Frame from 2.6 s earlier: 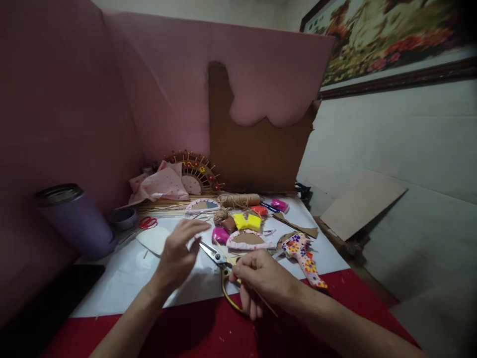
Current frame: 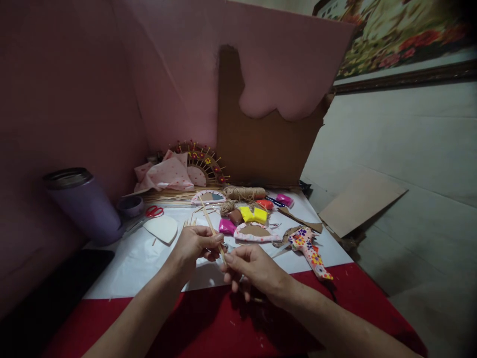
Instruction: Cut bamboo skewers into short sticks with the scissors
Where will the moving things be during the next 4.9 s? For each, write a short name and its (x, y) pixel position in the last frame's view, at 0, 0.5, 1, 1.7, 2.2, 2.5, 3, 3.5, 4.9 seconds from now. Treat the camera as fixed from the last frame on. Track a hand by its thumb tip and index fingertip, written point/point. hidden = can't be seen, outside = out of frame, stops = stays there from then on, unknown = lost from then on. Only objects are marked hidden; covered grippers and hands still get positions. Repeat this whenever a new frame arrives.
gold-handled scissors: (238, 257) (238, 257) (238, 257) (238, 257) (238, 257) (236, 257) (274, 244) (291, 268) (277, 273)
partly cut bamboo skewer: (213, 232) (217, 240) (219, 240) (218, 240) (216, 245) (219, 245) (222, 251) (225, 267) (232, 261)
short bamboo measuring stick: (220, 249) (220, 251) (221, 257) (221, 260) hidden hidden hidden hidden hidden
left hand: (228, 238)/(220, 247) (220, 221)/(225, 228) (221, 222)/(227, 230) (219, 220)/(225, 229) (217, 219)/(221, 225) (224, 224)/(228, 233) (232, 233)/(231, 246) (240, 247)/(238, 263) (243, 257)/(240, 273)
right hand: (223, 255)/(225, 273) (220, 267)/(227, 287) (219, 271)/(223, 288) (222, 271)/(220, 290) (244, 248)/(241, 266) (259, 278)/(251, 271) (267, 263)/(264, 238) (291, 298)/(288, 277) (280, 309)/(281, 291)

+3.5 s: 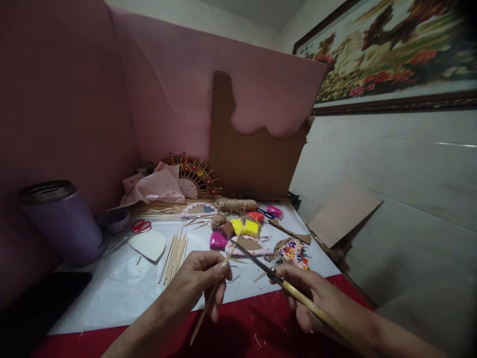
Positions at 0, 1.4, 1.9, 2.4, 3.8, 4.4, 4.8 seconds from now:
gold-handled scissors: (283, 283) (269, 289) (268, 284) (261, 279) (261, 290) (261, 290) (265, 291)
partly cut bamboo skewer: (217, 285) (225, 279) (226, 272) (222, 262) (221, 261) (223, 259) (226, 264)
left hand: (232, 263)/(230, 280) (236, 273)/(232, 292) (233, 266)/(231, 285) (222, 263)/(231, 260) (225, 259)/(219, 277) (225, 262)/(224, 273) (230, 269)/(214, 279)
right hand: (284, 316)/(280, 293) (274, 330)/(274, 309) (267, 318)/(272, 306) (254, 302)/(264, 298) (251, 335)/(265, 309) (248, 329)/(262, 306) (254, 353)/(254, 292)

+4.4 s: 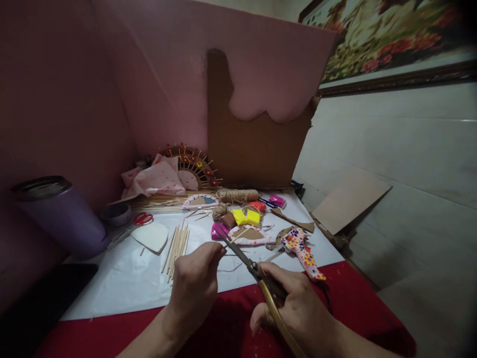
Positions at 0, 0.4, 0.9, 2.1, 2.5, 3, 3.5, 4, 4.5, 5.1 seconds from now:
gold-handled scissors: (260, 279) (264, 280) (259, 281) (254, 276) (255, 271) (240, 268) stops
partly cut bamboo skewer: (221, 250) (224, 255) (217, 250) (216, 249) (206, 238) (222, 245) (224, 253) (222, 253) (226, 258) (200, 249)
left hand: (223, 253)/(223, 263) (228, 260)/(212, 270) (221, 251)/(218, 265) (222, 255)/(213, 259) (213, 231)/(208, 243) (225, 249)/(224, 263) (227, 258)/(224, 266) (225, 257)/(220, 269) (230, 260)/(223, 275) (211, 231)/(209, 236)
right hand: (248, 316)/(262, 294) (253, 339)/(253, 281) (245, 321)/(261, 296) (242, 311)/(251, 287) (265, 280)/(259, 269) (251, 248)/(244, 244) (241, 247)/(241, 247) (239, 247)/(242, 254) (245, 251)/(245, 260) (243, 247)/(242, 253)

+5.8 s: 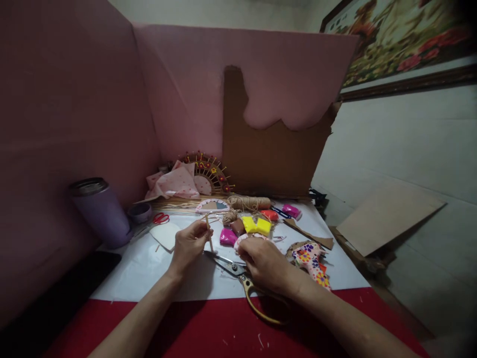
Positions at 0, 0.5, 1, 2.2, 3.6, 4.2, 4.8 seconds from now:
partly cut bamboo skewer: (209, 236) (210, 235) (186, 246) hidden hidden hidden hidden
short bamboo measuring stick: hidden hidden hidden hidden (253, 256) (254, 266) (255, 253)
bamboo skewer offcut: hidden hidden hidden (258, 249) (269, 237) (255, 244) (265, 232)
left hand: (214, 232)/(212, 232) (213, 231)/(211, 229) (189, 243)/(188, 246) (250, 267)/(245, 278) (245, 261)/(238, 280) (250, 288)/(259, 294) (249, 276)/(254, 281)
right hand: (246, 255)/(240, 259) (250, 255)/(241, 255) (251, 254)/(241, 253) (255, 246)/(250, 257) (260, 239)/(261, 247) (252, 243)/(252, 263) (254, 242)/(254, 255)

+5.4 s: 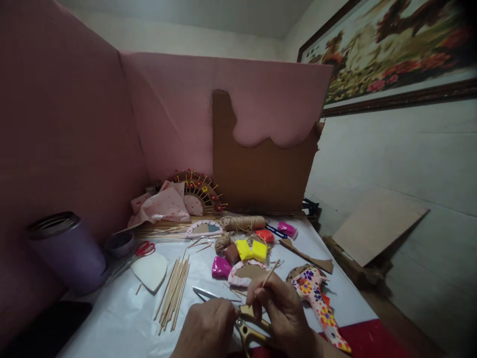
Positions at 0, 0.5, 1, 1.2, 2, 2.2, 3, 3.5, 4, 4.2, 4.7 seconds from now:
short bamboo measuring stick: (265, 280) (259, 290) (247, 298) (246, 297) (253, 320) (251, 328) hidden hidden hidden hidden (230, 304)
long bamboo skewer: hidden hidden hidden hidden (229, 263) (232, 267) (188, 205) (203, 222) (201, 217) (193, 226) (204, 244)
left hand: (232, 309)/(229, 327) (196, 263)/(202, 264) (185, 228)/(184, 221) (180, 226)/(178, 218) (227, 249)/(229, 248) (225, 245)/(236, 243) (214, 247)/(213, 252) (208, 256)/(208, 263) (209, 257)/(207, 264) (211, 251)/(206, 257) (232, 279)/(226, 287)
right hand: (257, 291)/(252, 306) (256, 303)/(251, 308) (249, 306)/(248, 315) (250, 307)/(247, 315) (239, 293)/(238, 308) (238, 300)/(242, 312) (248, 288)/(244, 290) (247, 292)/(242, 295) (246, 295)/(241, 298) (246, 294)/(241, 298) (229, 310)/(234, 333)

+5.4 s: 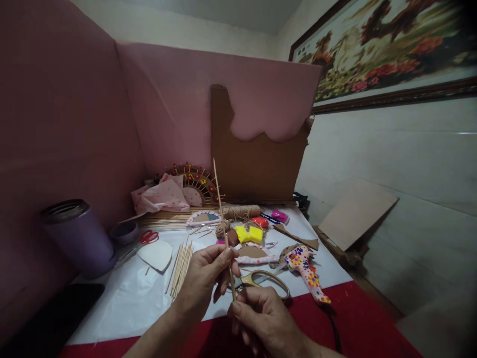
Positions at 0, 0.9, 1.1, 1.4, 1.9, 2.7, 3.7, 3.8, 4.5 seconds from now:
gold-handled scissors: (247, 281) (247, 281) (247, 281) (245, 286) (254, 277) (285, 288) (276, 286) (276, 286) (271, 289)
long bamboo skewer: (224, 229) (218, 241) (219, 242) (212, 226) (227, 231) (251, 238) (259, 245) stops
left hand: (232, 249)/(239, 260) (227, 243)/(229, 255) (229, 245)/(231, 258) (221, 237)/(225, 244) (231, 248)/(227, 262) (239, 252)/(238, 276) (246, 258)/(243, 285) stops
right hand: (228, 301)/(235, 323) (236, 317)/(237, 325) (235, 309)/(238, 321) (266, 287)/(261, 288) (280, 298)/(263, 270) (287, 332)/(291, 297) (274, 323)/(279, 296) (273, 325)/(278, 296) (270, 319)/(273, 300)

